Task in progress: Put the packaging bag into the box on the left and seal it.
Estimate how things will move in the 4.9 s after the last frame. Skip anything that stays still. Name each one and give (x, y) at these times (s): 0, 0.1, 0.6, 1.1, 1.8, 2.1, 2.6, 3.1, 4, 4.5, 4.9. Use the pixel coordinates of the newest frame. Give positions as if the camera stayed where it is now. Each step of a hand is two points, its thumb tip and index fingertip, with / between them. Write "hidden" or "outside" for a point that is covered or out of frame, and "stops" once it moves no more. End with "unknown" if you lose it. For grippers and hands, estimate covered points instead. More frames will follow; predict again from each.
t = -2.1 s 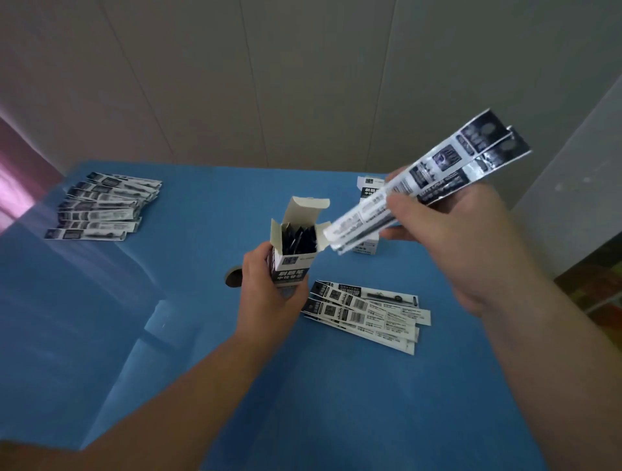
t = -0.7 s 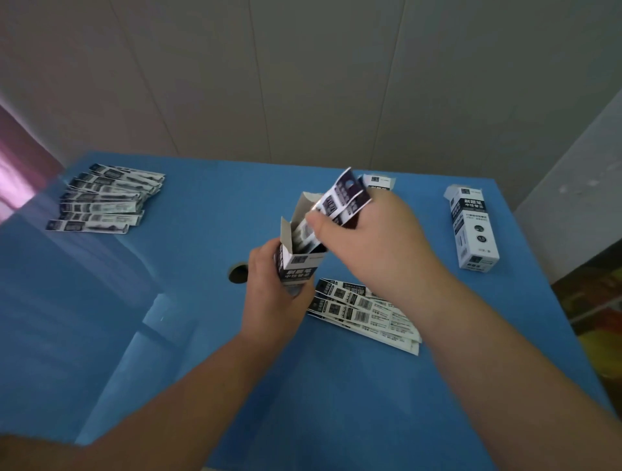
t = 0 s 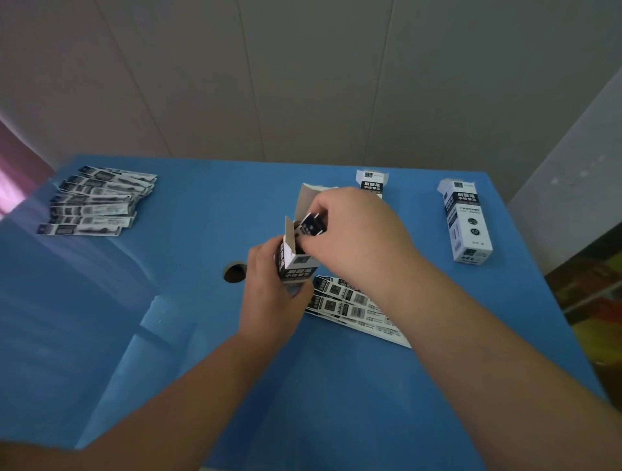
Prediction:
bunch of pen refill packets: (368, 290) (368, 290) (368, 290) (368, 290) (368, 290) (368, 290) (363, 293) (369, 281) (393, 242) (395, 173) (361, 163)
right hand: (297, 232)/(310, 231) (294, 228)/(303, 228) (301, 228)/(305, 230) (319, 237)/(316, 239) (309, 241)/(318, 238) (353, 216)/(355, 210) (379, 305)/(382, 301) (390, 287)/(383, 290) (384, 267)/(376, 245) (354, 195)/(354, 193) (329, 191)/(340, 200)

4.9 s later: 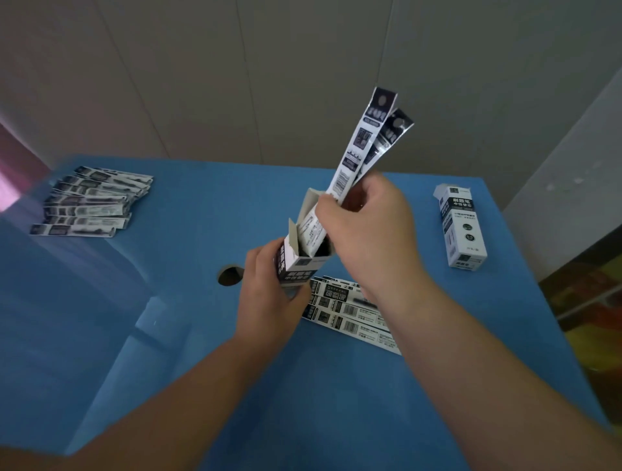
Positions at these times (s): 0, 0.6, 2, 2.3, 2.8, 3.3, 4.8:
bunch of pen refill packets: (352, 170) (330, 198) (300, 236) (307, 239) (303, 246) (304, 243) hidden
right hand: (323, 196)/(333, 205) (301, 224)/(310, 228) (299, 243)/(304, 232) (299, 245)/(299, 240) (306, 246)/(304, 252) (303, 246)/(309, 242) (285, 249)/(289, 255)

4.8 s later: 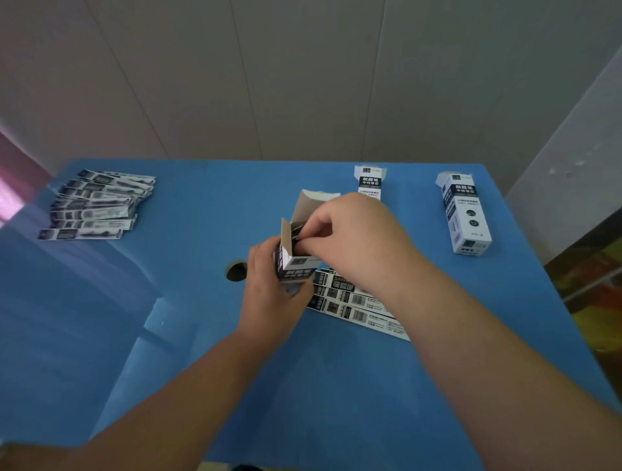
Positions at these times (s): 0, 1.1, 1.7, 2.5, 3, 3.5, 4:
white and black pen refill box: (296, 262) (254, 240) (239, 237) (246, 237) (251, 236) (262, 236) (283, 211)
left hand: (310, 278)/(293, 239) (254, 229)/(266, 212) (253, 195)/(264, 179) (257, 213)/(269, 204) (256, 204)/(264, 213) (272, 242)/(273, 199) (287, 244)/(290, 220)
right hand: (294, 241)/(298, 246) (282, 228)/(279, 205) (276, 228)/(273, 205) (277, 229)/(273, 194) (277, 230)/(282, 189) (283, 229)/(278, 209) (294, 232)/(293, 203)

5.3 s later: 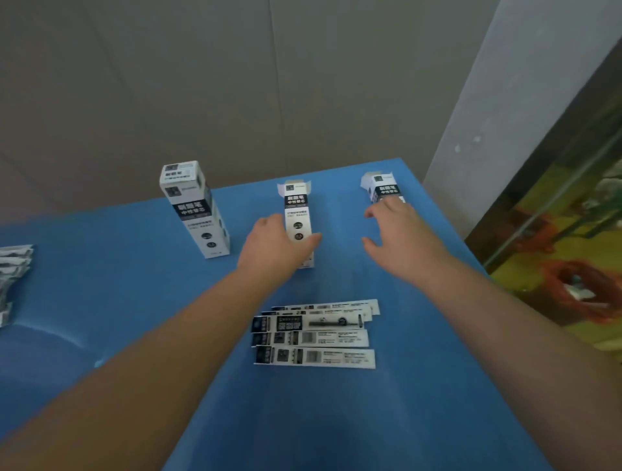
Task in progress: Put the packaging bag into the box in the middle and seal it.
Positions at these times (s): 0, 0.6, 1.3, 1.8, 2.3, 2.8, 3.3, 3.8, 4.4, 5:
white and black pen refill box: (298, 221) (305, 211) (230, 290) (213, 350) (215, 353) (212, 367) stops
bunch of pen refill packets: (309, 321) (309, 321) (309, 321) (303, 319) (340, 275) (271, 277) (228, 328) hidden hidden hidden
left hand: (317, 233)/(287, 225) (318, 217)/(295, 206) (259, 294)/(224, 287) (241, 370)/(199, 360) (241, 373)/(197, 358) (246, 376)/(191, 372) (245, 381)/(192, 369) (245, 382)/(192, 378) (249, 374)/(198, 383) (248, 374)/(198, 381)
right hand: (365, 239)/(369, 215) (441, 249)/(441, 217) (331, 306)/(327, 287) (315, 323)/(311, 325) (315, 294)/(311, 291) (215, 328)/(210, 323) (191, 366)/(179, 340) (292, 318)/(292, 299) (315, 339)/(313, 319) (331, 339)/(335, 344)

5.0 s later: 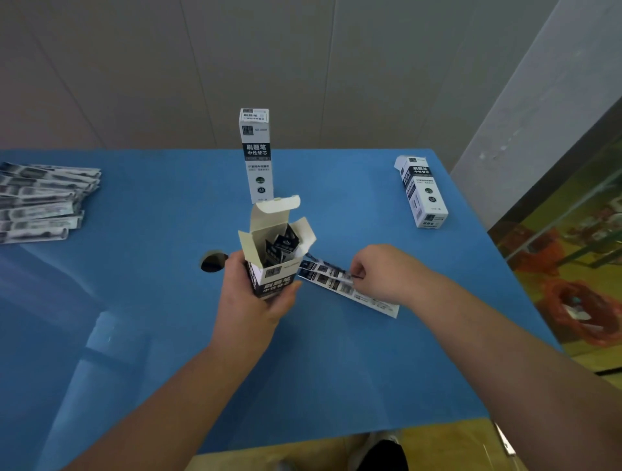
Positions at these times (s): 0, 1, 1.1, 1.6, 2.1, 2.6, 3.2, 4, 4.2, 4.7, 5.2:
white and black pen refill box: (273, 266) (277, 265) (277, 265) (273, 263) (279, 265) (288, 270) (284, 270) (358, 214) (358, 200) (352, 168) (356, 172)
bunch of pen refill packets: (348, 285) (335, 280) (331, 281) (353, 253) (414, 184) (341, 180) (293, 253) hidden hidden hidden hidden
left hand: (296, 282)/(271, 263) (295, 281)/(270, 261) (295, 281)/(272, 261) (294, 281)/(267, 257) (299, 284)/(272, 257) (307, 287)/(283, 260) (305, 289)/(278, 260) (342, 250)/(344, 217) (343, 230)/(346, 203) (342, 198)/(343, 175) (320, 224)/(309, 194)
right hand: (360, 278)/(362, 283) (376, 301)/(356, 285) (375, 305)/(352, 278) (372, 266)/(375, 270) (381, 197)/(381, 191) (307, 210)/(316, 220) (289, 253)/(288, 256) (365, 211)/(368, 185) (362, 204)/(364, 186) (361, 172)/(358, 153) (373, 207)/(381, 186)

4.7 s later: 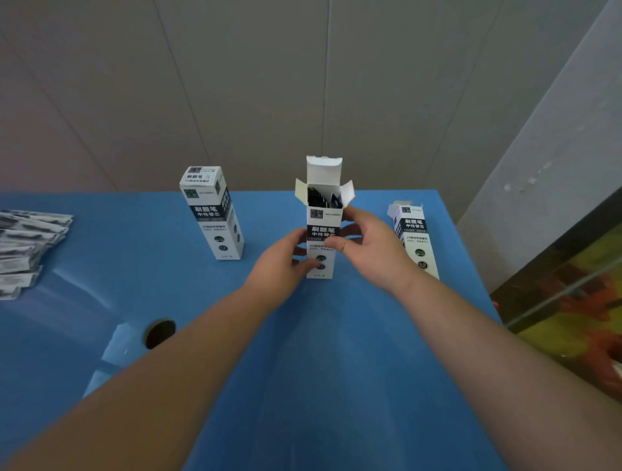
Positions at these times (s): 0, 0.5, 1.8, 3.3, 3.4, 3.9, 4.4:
bunch of pen refill packets: (16, 281) (16, 281) (16, 281) (13, 258) (12, 258) (7, 258) outside
left hand: (314, 259)/(317, 232) (285, 292)/(278, 253) outside outside/(16, 252) (0, 269)/(16, 254) outside/(11, 261) outside
right hand: (329, 237)/(329, 213) (343, 279)/(357, 250) (112, 388)/(127, 336) (39, 295)/(59, 264) (37, 296)/(58, 265) (25, 300)/(46, 267) (3, 306)/(26, 271)

